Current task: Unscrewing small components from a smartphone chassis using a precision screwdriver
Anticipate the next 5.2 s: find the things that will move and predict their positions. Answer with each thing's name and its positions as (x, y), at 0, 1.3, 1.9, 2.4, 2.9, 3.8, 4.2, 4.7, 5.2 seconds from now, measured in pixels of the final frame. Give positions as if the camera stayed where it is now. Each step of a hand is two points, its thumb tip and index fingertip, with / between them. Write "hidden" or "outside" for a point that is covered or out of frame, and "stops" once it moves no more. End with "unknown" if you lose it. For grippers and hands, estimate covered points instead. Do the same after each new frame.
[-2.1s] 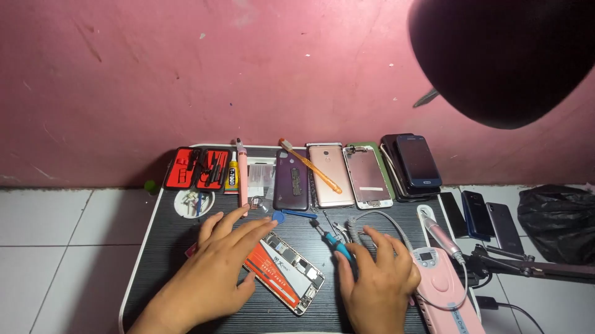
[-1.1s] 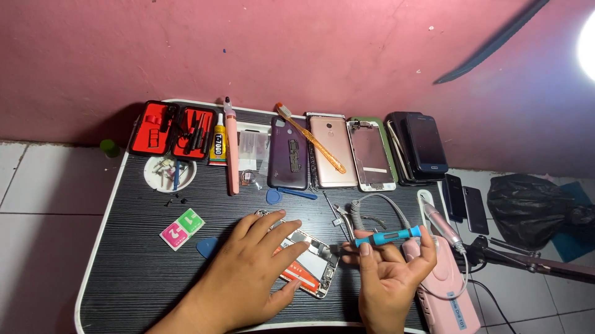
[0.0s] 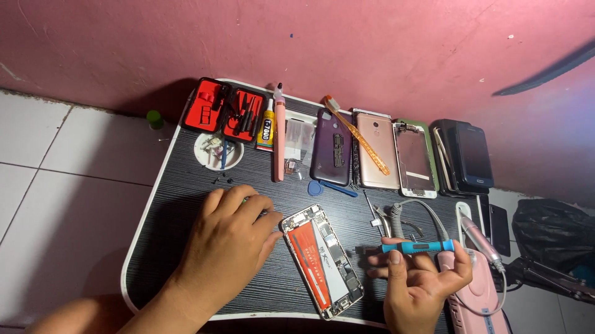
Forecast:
blue precision screwdriver: (411, 248) (401, 238) (389, 238) (365, 240) (385, 236) (382, 233) (388, 230) (404, 230) (412, 236)
open smartphone chassis with red and white battery: (322, 262) (316, 252) (313, 255) (314, 254) (315, 254) (316, 248) (316, 248) (319, 248) (310, 256)
left hand: (280, 237)/(280, 219) (322, 286)/(322, 252) (321, 283)/(323, 252) (322, 288)/(329, 251) (322, 284)/(327, 252) (323, 276)/(327, 245) (329, 272)/(330, 243) (342, 249)/(339, 238) (324, 236)/(320, 236)
right hand: (397, 255)/(444, 247) (389, 246)/(435, 237) (375, 248)/(417, 237) (358, 245)/(379, 242) (381, 238)/(401, 237) (380, 236)/(406, 233) (381, 235)/(414, 227) (410, 224)/(442, 223) (408, 234)/(454, 232)

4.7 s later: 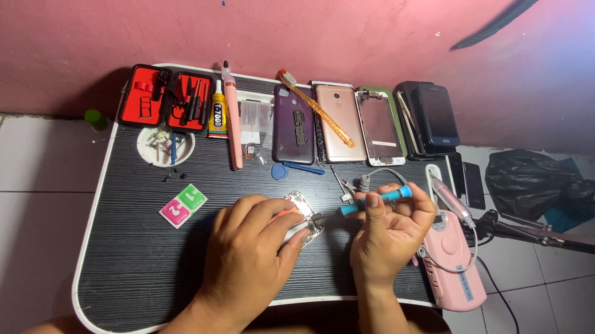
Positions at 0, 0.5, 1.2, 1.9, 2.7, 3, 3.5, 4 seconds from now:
blue precision screwdriver: (370, 200) (379, 206) (345, 201) stops
open smartphone chassis with red and white battery: (284, 233) (275, 242) stops
left hand: (306, 230)/(301, 219) (285, 220)/(280, 221) (242, 205)/(242, 203) (243, 197)/(239, 203) (253, 192)/(250, 194) (254, 194)/(243, 198) (254, 194)/(243, 199) (308, 136)/(307, 137)
right hand: (375, 194)/(408, 188) (374, 205)/(420, 195) (339, 215)/(339, 212) (336, 218)/(337, 212) stops

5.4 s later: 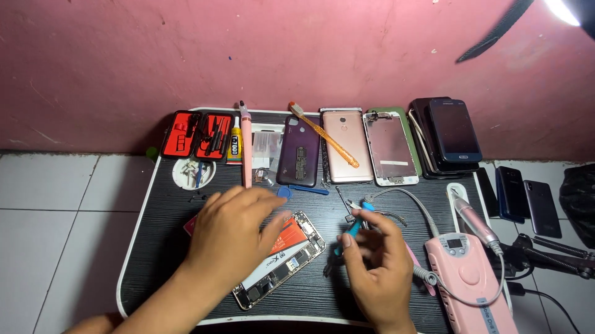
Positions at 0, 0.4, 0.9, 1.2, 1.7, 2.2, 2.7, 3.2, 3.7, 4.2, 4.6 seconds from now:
blue precision screwdriver: (350, 236) (354, 217) (338, 190) (350, 192) (463, 241) (389, 266) (377, 257) (387, 255) (370, 272) (366, 250) (369, 241)
left hand: (288, 217)/(283, 203) (296, 277)/(282, 232) (292, 275)/(281, 233) (292, 276)/(286, 235) (298, 283)/(281, 249) (292, 277)/(280, 245) (291, 278)/(279, 245) (293, 282)/(278, 250) (173, 196)/(167, 182) (186, 186)/(176, 182) (188, 192)/(179, 182)
right hand: (347, 240)/(360, 214) (341, 226)/(382, 204) (332, 192)/(365, 175) (345, 191)/(382, 179) (466, 244)/(516, 229) (380, 265)/(387, 249) (377, 265)/(377, 251) (382, 258)/(385, 249) (381, 250)/(364, 242) (393, 240)/(363, 243) (363, 237)/(367, 231)

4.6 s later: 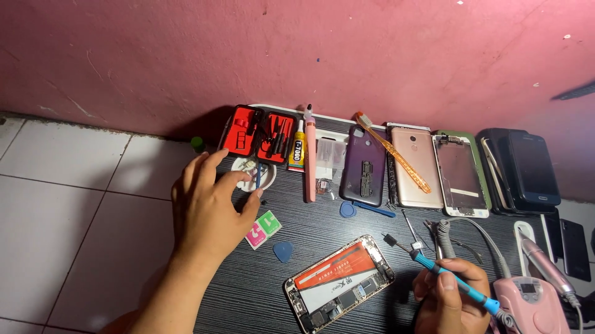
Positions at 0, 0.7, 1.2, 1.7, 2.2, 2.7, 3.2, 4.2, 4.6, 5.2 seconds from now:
blue precision screwdriver: (450, 277) (462, 274) (487, 289) (469, 281) (466, 274) (470, 276) (473, 275) (444, 231) (443, 231) (456, 267)
open smartphone chassis with red and white battery: (339, 284) (339, 284) (339, 284) (339, 284) (339, 284) (339, 284) (339, 284) (345, 276) (350, 277) (356, 277)
left hand: (254, 195)/(245, 182) (224, 178)/(218, 191) (325, 211)/(325, 184) (311, 205)/(316, 190) (396, 207)/(380, 199) (370, 185)/(380, 190) (363, 161)/(362, 163) (356, 310)/(350, 268) (365, 309)/(361, 265) (372, 303)/(375, 266)
right hand: (444, 273)/(445, 265) (464, 274)/(457, 261) (510, 300)/(483, 273) (472, 280)/(462, 259) (472, 274)/(456, 255) (480, 277)/(461, 258) (468, 271)/(462, 256) (429, 235)/(486, 224) (427, 235)/(481, 220) (443, 272)/(500, 268)

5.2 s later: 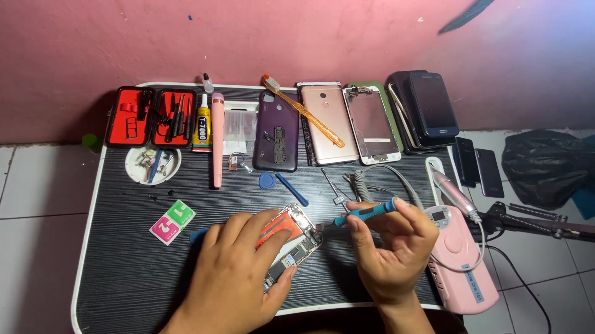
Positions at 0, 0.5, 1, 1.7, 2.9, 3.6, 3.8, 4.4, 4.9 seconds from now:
blue precision screwdriver: (363, 214) (358, 213) (334, 227) (337, 220) (337, 219) (346, 217) (356, 209) (372, 211) (372, 218)
open smartphone chassis with red and white battery: (280, 247) (277, 248) (278, 248) (273, 248) (279, 245) (279, 245) (278, 246) (272, 258) (272, 258)
left hand: (293, 269)/(291, 233) (292, 269)/(292, 235) (292, 269)/(295, 232) (294, 271)/(297, 232) (304, 264)/(294, 233) (304, 265)/(293, 234) (304, 252)/(295, 229) (267, 192)/(267, 193) (271, 139)/(275, 136)
right hand: (354, 221)/(397, 206) (351, 223)/(387, 209) (329, 240)/(347, 226) (324, 233)/(340, 223) (334, 234)/(357, 217) (345, 228)/(373, 211) (357, 213)/(391, 196) (376, 210)/(414, 201) (368, 220)/(413, 212)

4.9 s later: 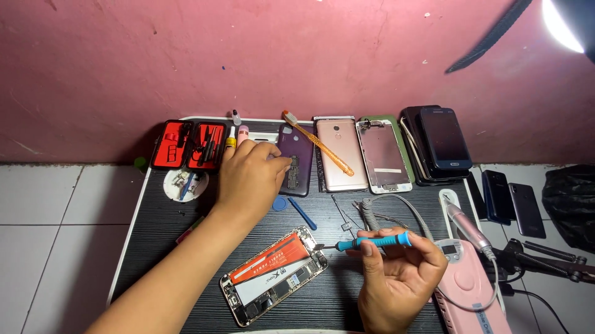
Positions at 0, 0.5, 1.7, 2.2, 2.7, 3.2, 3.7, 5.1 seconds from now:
blue precision screwdriver: (370, 242) (391, 244) (366, 257) (366, 264) (323, 284) (340, 271) (416, 261) (376, 259)
open smartphone chassis with red and white battery: (274, 276) (274, 276) (274, 276) (274, 276) (274, 276) (274, 276) (287, 267) (284, 263)
small silver metal bracket: (346, 226) (346, 226) (349, 229) (337, 256) (315, 264) hidden hidden hidden
left hand: (286, 166)/(290, 163) (268, 180)/(282, 170) (345, 230)/(353, 224) (334, 261)/(336, 255) (309, 268)/(310, 265) (305, 272)/(291, 222) (291, 297)/(293, 260) (292, 294)/(284, 250)
right hand: (366, 244)/(410, 240) (392, 245)/(458, 243) (365, 259)/(366, 249) (355, 274)/(364, 255) (319, 292)/(321, 275) (344, 284)/(337, 260) (410, 269)/(421, 256) (371, 264)/(419, 266)

